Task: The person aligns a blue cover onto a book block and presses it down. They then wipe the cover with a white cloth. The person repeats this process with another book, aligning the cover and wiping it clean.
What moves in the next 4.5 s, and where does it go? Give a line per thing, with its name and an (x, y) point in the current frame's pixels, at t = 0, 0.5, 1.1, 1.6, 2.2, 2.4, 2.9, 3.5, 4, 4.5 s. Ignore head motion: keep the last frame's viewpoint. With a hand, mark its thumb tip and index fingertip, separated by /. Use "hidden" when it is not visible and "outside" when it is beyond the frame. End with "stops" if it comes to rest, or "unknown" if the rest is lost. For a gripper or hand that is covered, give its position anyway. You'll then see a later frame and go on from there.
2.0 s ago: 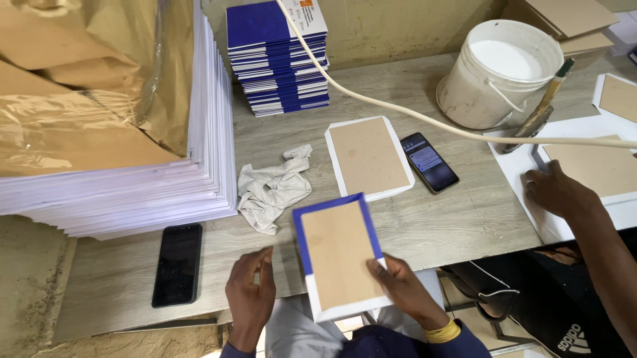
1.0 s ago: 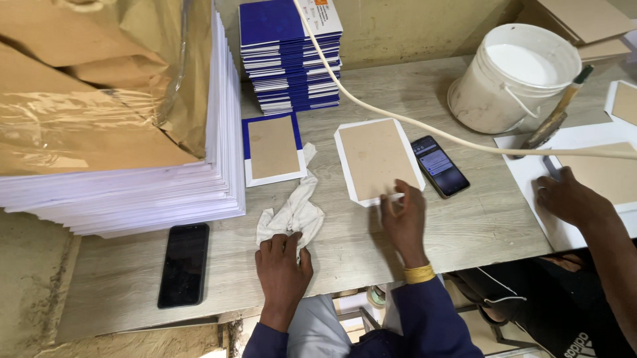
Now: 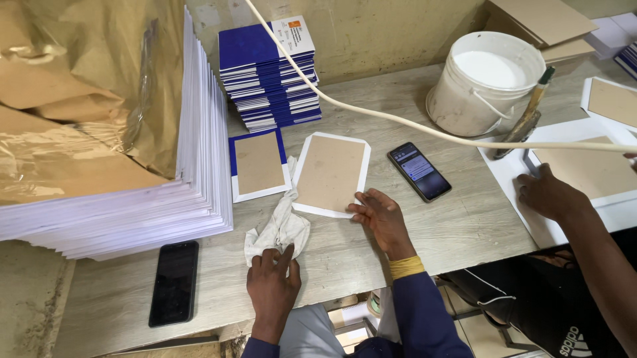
cardboard cover with white and blue paper flaps: (330, 175) (330, 173) (330, 173) (330, 173) (330, 173) (346, 172) (377, 170) (352, 307) (317, 287) (317, 268)
crumpled white cloth: (280, 231) (277, 232) (290, 204) (290, 204) (291, 205) (310, 215) (309, 205) (324, 185) stops
left hand: (289, 260)/(291, 247) (298, 259)/(290, 247) (321, 228)/(326, 207) (323, 227)/(325, 209) (324, 232)/(323, 207) (320, 239)/(304, 210) (324, 229)/(318, 217) (314, 300)/(314, 285) (280, 276)/(270, 262) (278, 252)/(263, 238)
right hand: (363, 195)/(366, 192) (362, 203)/(379, 195) (373, 217)/(372, 215) (358, 206)/(365, 202) (358, 208)/(358, 213) (379, 201)/(375, 205) (416, 205)/(422, 206) (391, 270)/(380, 267) (348, 245)/(346, 238) (325, 250)/(337, 223)

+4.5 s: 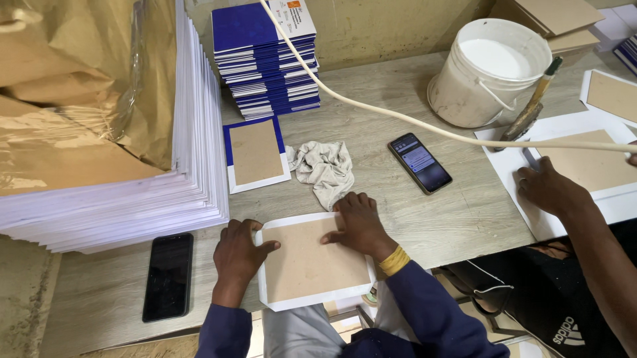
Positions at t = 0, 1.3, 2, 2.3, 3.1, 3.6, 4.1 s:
crumpled white cloth: (324, 170) (324, 170) (324, 170) (324, 170) (324, 170) (325, 187) (323, 189)
left hand: (276, 244)/(259, 229) (300, 251)/(296, 225) (298, 250)/(298, 226) (298, 251)/(298, 226) (297, 257)/(301, 232) (297, 251)/(299, 230) (298, 250)/(300, 228)
right hand: (323, 242)/(335, 214) (304, 247)/(309, 220) (310, 252)/(329, 214) (311, 249)/(331, 230) (325, 244)/(340, 237) (333, 232)/(334, 234) (330, 234)/(331, 236)

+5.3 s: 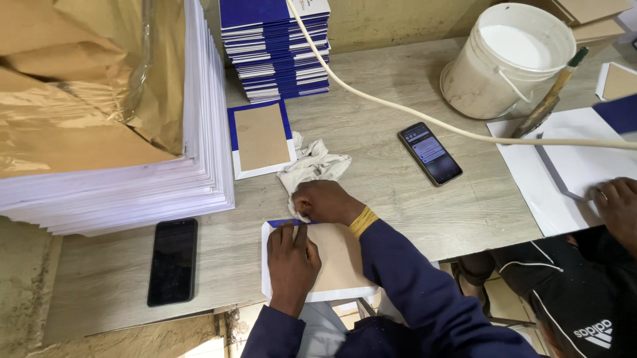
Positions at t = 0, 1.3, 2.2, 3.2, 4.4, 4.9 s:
cardboard cover with white and blue paper flaps: (320, 261) (285, 265) (337, 283) (319, 245) stops
crumpled white cloth: (313, 168) (344, 183) (330, 166) stops
left hand: (301, 240)/(303, 224) (312, 317)/(296, 296) (295, 276)/(297, 273) (302, 235)/(309, 211) (312, 230)/(311, 212) outside/(176, 355)
right hand: (310, 211)/(304, 215) (341, 228)/(342, 225) (363, 240)/(363, 238) (316, 225)/(318, 210) (316, 228)/(317, 214) (316, 231)/(318, 217)

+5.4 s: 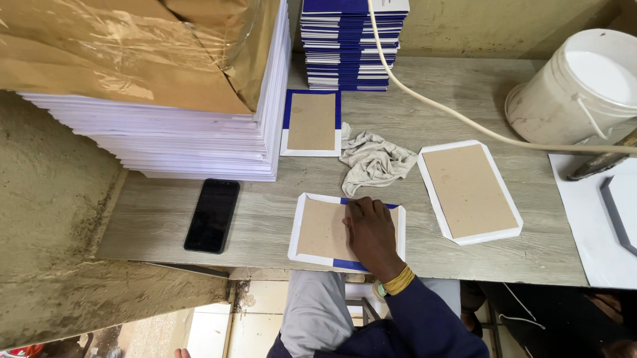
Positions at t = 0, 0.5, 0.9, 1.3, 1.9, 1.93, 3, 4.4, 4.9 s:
crumpled white cloth: (375, 160) (375, 160) (375, 160) (375, 160) (375, 160) (375, 160) (375, 160) (364, 163) (321, 160)
right hand: (346, 219)/(351, 206) (346, 218)/(349, 206) (347, 217)/(350, 205) (346, 217)/(350, 203) (348, 220)/(373, 203) (348, 220)/(373, 204) (368, 170)/(362, 165) (335, 201)/(339, 201) (334, 183)/(333, 170)

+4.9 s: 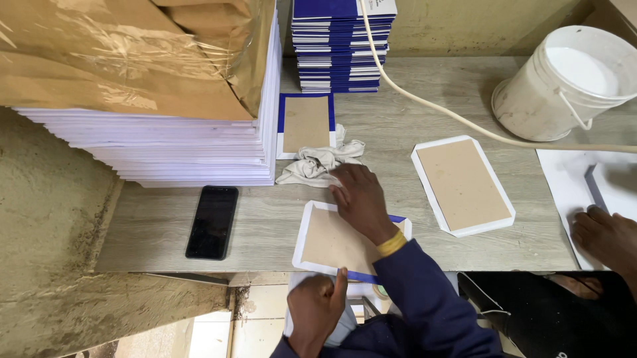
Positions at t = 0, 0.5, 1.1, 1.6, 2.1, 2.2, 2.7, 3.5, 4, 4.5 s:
cardboard cover with white and blue paper flaps: (350, 243) (343, 276) (350, 270) (344, 268) (350, 267) (355, 274) (353, 267) (352, 269) (349, 273) (335, 260)
left hand: (343, 271)/(323, 306) (325, 266)/(319, 250) (307, 242)/(314, 234) (302, 236)/(309, 230) (312, 240)/(314, 238) (313, 243)/(317, 231) (303, 237)/(306, 221) (304, 234)/(317, 229) (305, 233)/(324, 236) (303, 212)/(311, 208)
right hand: (332, 186)/(330, 173) (363, 222)/(367, 239) (378, 224)/(377, 217) (381, 219)/(372, 212) (387, 216)/(382, 225) (391, 218)/(385, 221) (395, 218)/(387, 223) (394, 220)/(389, 230) (388, 221)/(383, 228) (367, 211)/(359, 207)

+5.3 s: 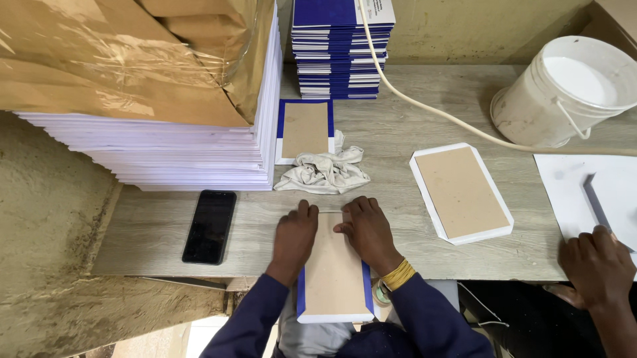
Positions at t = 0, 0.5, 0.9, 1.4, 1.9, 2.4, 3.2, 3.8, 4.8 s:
cardboard cover with white and blue paper flaps: (334, 266) (320, 277) (320, 276) (323, 281) (322, 279) (321, 281) (330, 293) (331, 284) (343, 290)
crumpled white cloth: (324, 172) (324, 172) (322, 178) (341, 197) (347, 197) (315, 183) (312, 188) stops
left hand: (304, 219)/(308, 215) (327, 239)/(327, 213) (322, 241)/(326, 223) (321, 244)/(325, 234) (321, 243)/(324, 231) (324, 249)/(328, 237) (330, 329)/(364, 323) (289, 262)/(307, 258) (297, 255)/(307, 262)
right hand: (334, 226)/(345, 212) (335, 238)/(344, 236) (337, 205)/(332, 202) (358, 232)/(359, 236) (361, 232)/(359, 233) (294, 208)/(298, 213) (333, 257)/(337, 245) (353, 242)/(343, 248) (363, 231)/(360, 222)

